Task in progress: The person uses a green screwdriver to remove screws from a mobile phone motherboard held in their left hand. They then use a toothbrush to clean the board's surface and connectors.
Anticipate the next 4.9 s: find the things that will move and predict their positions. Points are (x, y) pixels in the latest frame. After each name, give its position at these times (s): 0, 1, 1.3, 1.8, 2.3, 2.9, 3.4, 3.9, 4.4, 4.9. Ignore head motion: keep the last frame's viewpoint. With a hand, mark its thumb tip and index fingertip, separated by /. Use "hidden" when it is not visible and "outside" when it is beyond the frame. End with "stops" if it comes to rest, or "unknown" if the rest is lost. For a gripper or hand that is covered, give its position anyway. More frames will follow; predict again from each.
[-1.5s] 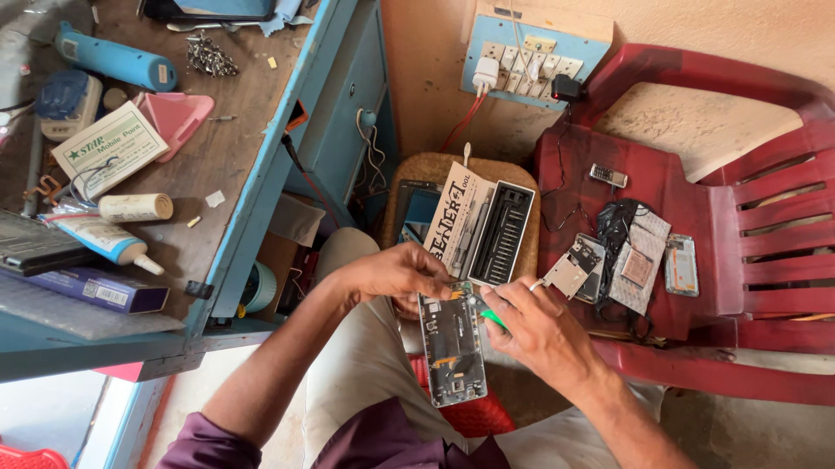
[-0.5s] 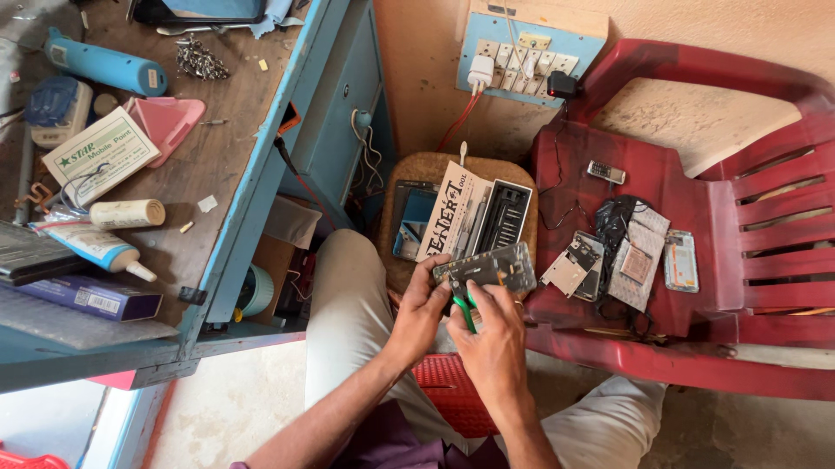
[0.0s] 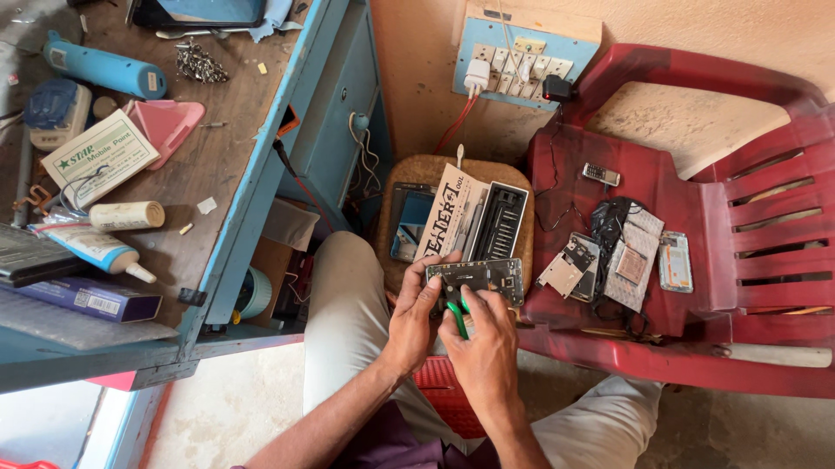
opened mobile phone with exposed board: (475, 284) (438, 358) (453, 357) (454, 314) (469, 285) (467, 285) (465, 300) (442, 370) (475, 287) (477, 282)
green-handled cutting pliers: (455, 314) (471, 325) (476, 321) (489, 321) (456, 321) (451, 321) (456, 314) (468, 325) (468, 320) (463, 318)
left hand: (434, 279)/(441, 259) (441, 306)/(460, 287) (442, 316)/(468, 291) (442, 295)/(451, 277) (432, 292)/(439, 266) (427, 301)/(438, 260) (428, 296)/(441, 260) (431, 318)/(463, 308) (441, 294)/(443, 256) (444, 296)/(441, 252)
right hand: (449, 316)/(464, 286) (467, 331)/(465, 302) (478, 332)/(468, 295) (480, 323)/(488, 291) (448, 321)/(462, 293) (442, 322)/(456, 293) (452, 321)/(458, 290) (479, 337)/(462, 305) (460, 319)/(470, 290) (455, 318)/(467, 289)

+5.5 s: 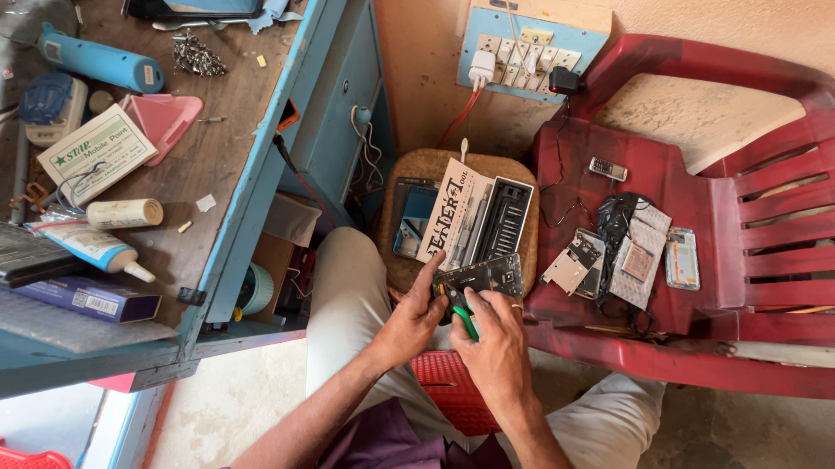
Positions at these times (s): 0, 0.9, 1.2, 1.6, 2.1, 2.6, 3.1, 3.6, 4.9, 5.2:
opened mobile phone with exposed board: (478, 284) (453, 325) (467, 270) (439, 232) (447, 214) (448, 222) stops
green-handled cutting pliers: (465, 319) (496, 308) (499, 320) (504, 344) (511, 345) (479, 333) (462, 344) (471, 338) (475, 335) (491, 345)
left hand: (446, 300)/(442, 252) (426, 303)/(449, 279) (433, 278)/(440, 252) (423, 249)/(412, 227) (431, 231)/(416, 215) (429, 239)/(485, 245) (408, 244)/(480, 239) (453, 299)/(476, 247) (447, 295)/(453, 299) (348, 328)/(357, 319)
right hand: (457, 320)/(468, 290) (498, 310)/(490, 281) (491, 326)/(496, 291) (512, 332)/(493, 314) (520, 335)/(501, 322) (473, 338)/(484, 309) (454, 345)/(467, 313) (471, 338)/(474, 305) (472, 342)/(479, 308) (483, 351)/(491, 317)

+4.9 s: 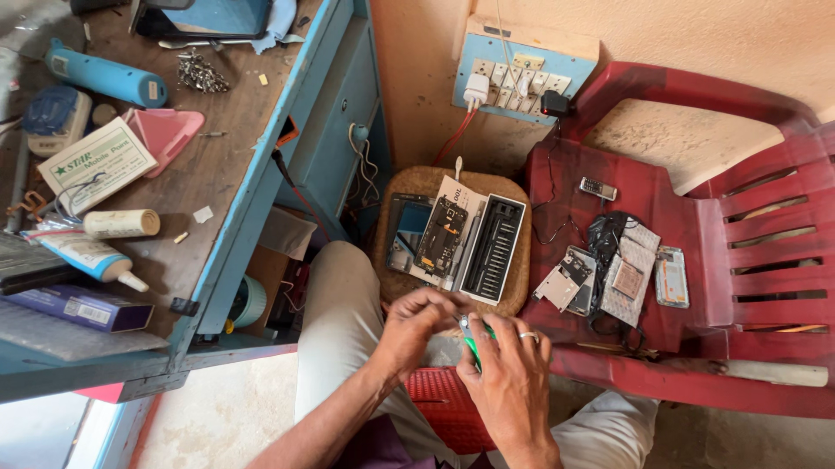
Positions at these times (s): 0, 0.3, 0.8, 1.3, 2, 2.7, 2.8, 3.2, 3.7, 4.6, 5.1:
opened mobile phone with exposed board: (441, 236) (441, 236) (441, 236) (441, 236) (444, 226) (429, 224) (430, 223) (458, 246) (457, 277) (457, 279) (463, 283)
green-handled cutting pliers: (472, 343) (488, 352) (506, 348) (534, 371) (510, 362) (469, 245) (465, 232) hidden hidden (457, 233) (457, 233)
left hand: (445, 304)/(451, 308) (346, 336)/(354, 327) (204, 453)/(198, 454) (337, 348)/(331, 343) (423, 235)/(417, 236) (411, 251)/(418, 249) (412, 251)/(419, 248) (431, 276)/(439, 273) (429, 268)/(473, 269) (433, 267)/(480, 272) (440, 273)/(480, 277)
right hand: (469, 350)/(476, 316) (480, 359)/(488, 325) (500, 352)/(506, 325) (528, 354)/(527, 334) (512, 342)/(499, 333) (462, 232)/(459, 228) (471, 228)/(467, 227) (455, 307)/(463, 279) (458, 335)/(461, 311) (449, 336)/(453, 313) (450, 336)/(456, 316)

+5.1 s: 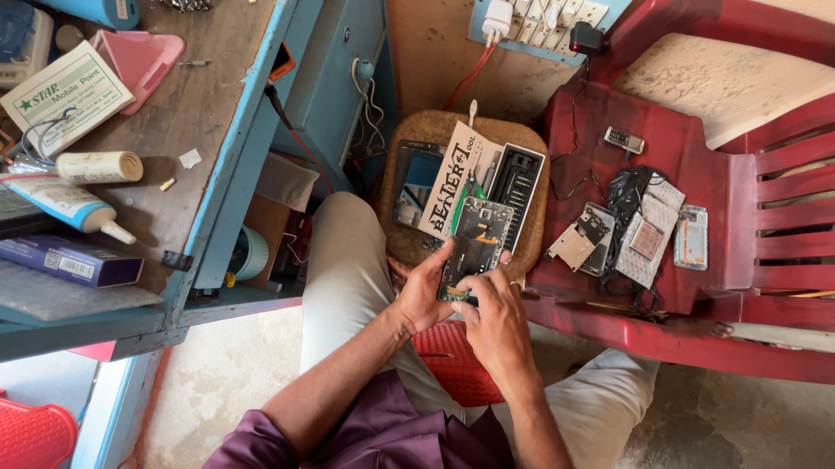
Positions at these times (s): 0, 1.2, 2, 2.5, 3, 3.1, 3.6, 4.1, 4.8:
opened mobile phone with exposed board: (475, 251) (467, 249) (471, 253) (473, 261) (470, 256) (470, 258) (469, 255) (474, 262) (473, 270)
left hand: (448, 239)/(490, 244) (439, 234)/(483, 236) (445, 241)/(485, 244) (450, 244)/(490, 248) (446, 241)/(488, 246) (447, 241)/(488, 246) (443, 238)/(486, 244) (447, 243)/(484, 252) (453, 246)/(493, 261)
right hand: (456, 305)/(463, 285) (461, 307)/(470, 279) (470, 295)/(478, 289) (504, 234)/(506, 232) (464, 316)/(472, 293) (463, 315)/(474, 294) (462, 312)/(470, 289) (491, 268)/(492, 251) (502, 249)/(509, 242)

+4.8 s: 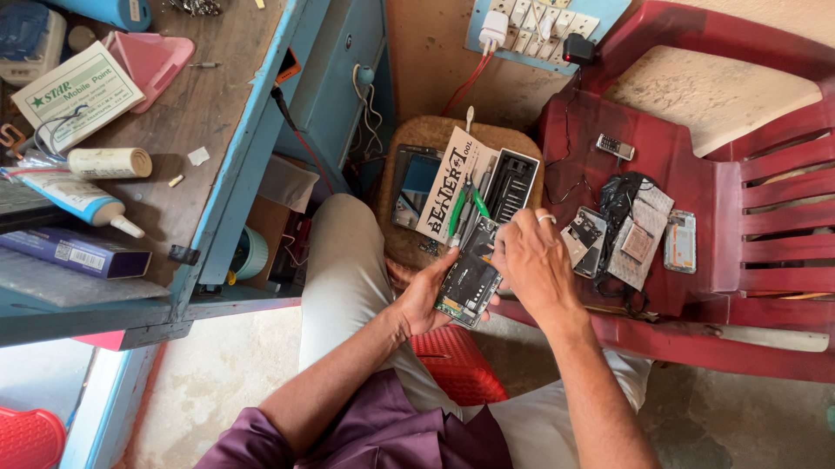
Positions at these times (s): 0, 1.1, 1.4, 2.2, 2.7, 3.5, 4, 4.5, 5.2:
right hand: (501, 251)/(508, 244) (484, 279)/(492, 267) (487, 272)/(495, 263) (492, 267)/(499, 256) (494, 277)/(498, 271) (505, 276)/(504, 280) (521, 274)/(511, 279) (519, 268)/(514, 267) (508, 286)/(502, 288)

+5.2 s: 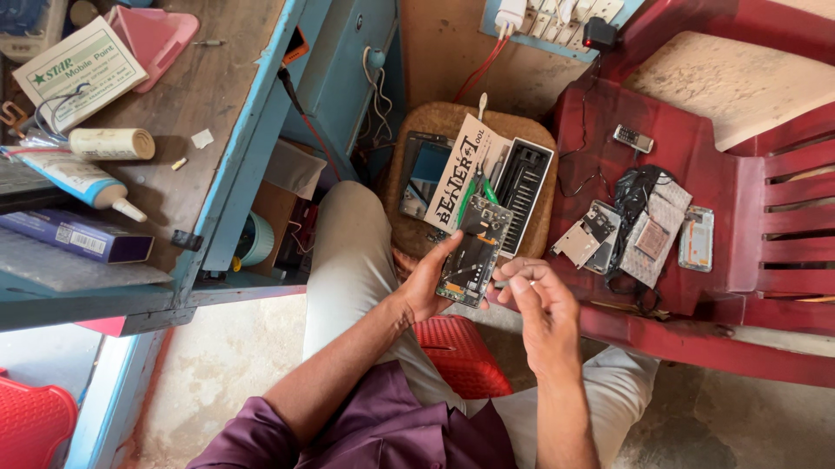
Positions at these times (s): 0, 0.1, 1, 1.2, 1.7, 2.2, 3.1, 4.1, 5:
opened mobile phone with exposed board: (475, 251) (472, 250) (470, 239) (465, 238) (464, 231) (469, 235) (478, 239) (507, 212) (490, 287)
thin antenna wire: (506, 284) (510, 282) hidden hidden hidden (462, 277) (495, 268) hidden (170, 121)
left hand: (457, 234)/(490, 253) (465, 246)/(491, 260) (467, 259)/(477, 263) (466, 259)/(476, 250) (470, 253)/(480, 249) (466, 247)/(486, 255) (473, 254)/(487, 257) (482, 240)/(498, 239) (483, 299)/(502, 293)
right hand: (516, 280)/(510, 282) (525, 280)/(515, 279) (459, 274)/(463, 268) (461, 275)/(467, 270) (451, 277)/(450, 278) (460, 276)/(460, 277) (503, 266)/(501, 268) (223, 71)/(240, 85) (534, 308)/(538, 301)

